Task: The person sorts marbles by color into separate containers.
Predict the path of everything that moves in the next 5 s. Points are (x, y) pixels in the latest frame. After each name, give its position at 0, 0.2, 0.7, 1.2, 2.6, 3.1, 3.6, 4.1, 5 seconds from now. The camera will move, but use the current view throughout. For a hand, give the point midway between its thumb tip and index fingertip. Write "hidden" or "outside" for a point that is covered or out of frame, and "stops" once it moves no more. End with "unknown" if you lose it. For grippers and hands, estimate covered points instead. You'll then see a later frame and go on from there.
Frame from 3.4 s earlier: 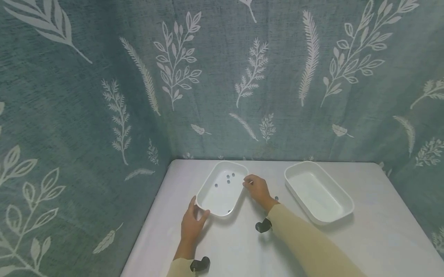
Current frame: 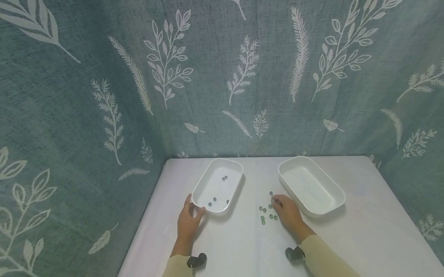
blue marble: (273, 201) (272, 198) (267, 195) (261, 190) (240, 177) (237, 177) (221, 186) (221, 186) hidden
right hand: (266, 198) (265, 195) (259, 192) (254, 187) (235, 176) (233, 176) (235, 177) (241, 181) (261, 184)

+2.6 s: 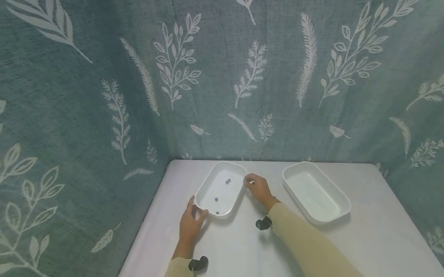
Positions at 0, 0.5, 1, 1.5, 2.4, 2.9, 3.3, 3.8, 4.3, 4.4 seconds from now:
blue marble: (246, 181) (243, 181) (226, 189) (226, 189) hidden hidden hidden hidden hidden hidden
right hand: (239, 180) (237, 179) (239, 180) (245, 185) (265, 188) (270, 195) stops

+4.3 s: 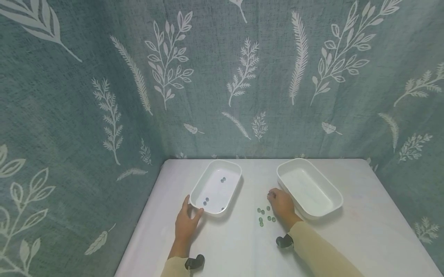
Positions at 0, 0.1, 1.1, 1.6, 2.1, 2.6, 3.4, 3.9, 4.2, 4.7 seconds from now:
blue marble: (269, 195) (269, 195) (264, 196) (256, 195) (247, 197) (241, 199) (229, 201) (226, 202) (219, 206) hidden
right hand: (264, 192) (264, 192) (257, 193) (249, 192) (240, 195) (234, 196) (222, 199) stops

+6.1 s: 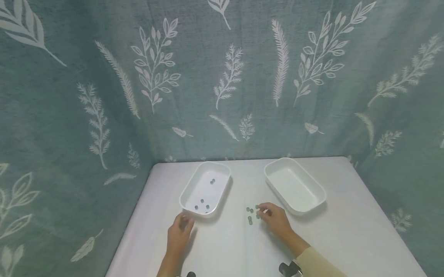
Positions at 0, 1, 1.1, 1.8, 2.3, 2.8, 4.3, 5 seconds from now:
green marble: (250, 222) (250, 222) (250, 222) (250, 222) (251, 222) (250, 221) (254, 203) (264, 195)
left hand: (184, 213) (231, 224) (234, 223) (246, 220) (247, 220) (246, 220) (248, 203) (258, 194)
right hand: (252, 209) (305, 215) (311, 213) (322, 202) (316, 196) stops

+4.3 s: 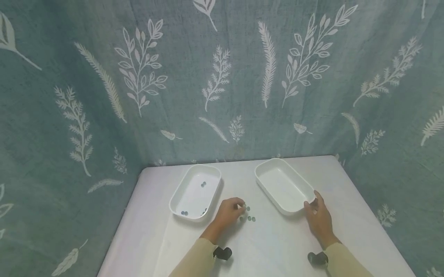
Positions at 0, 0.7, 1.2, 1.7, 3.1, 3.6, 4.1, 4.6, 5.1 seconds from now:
green marble: (244, 206) (253, 198) (260, 196) (267, 193) (293, 187) stops
left hand: (239, 205) (248, 196) (256, 195) (262, 193) (263, 191) (253, 199) (238, 206) (235, 213) (237, 216)

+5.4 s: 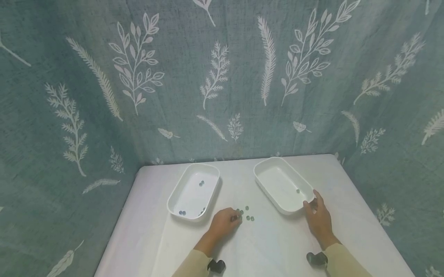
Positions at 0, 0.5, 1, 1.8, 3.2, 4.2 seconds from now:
green marble: (240, 219) (240, 218) (243, 213) (252, 199) (272, 196) (281, 203)
left hand: (236, 216) (235, 216) (238, 211) (247, 198) (267, 196) (276, 202)

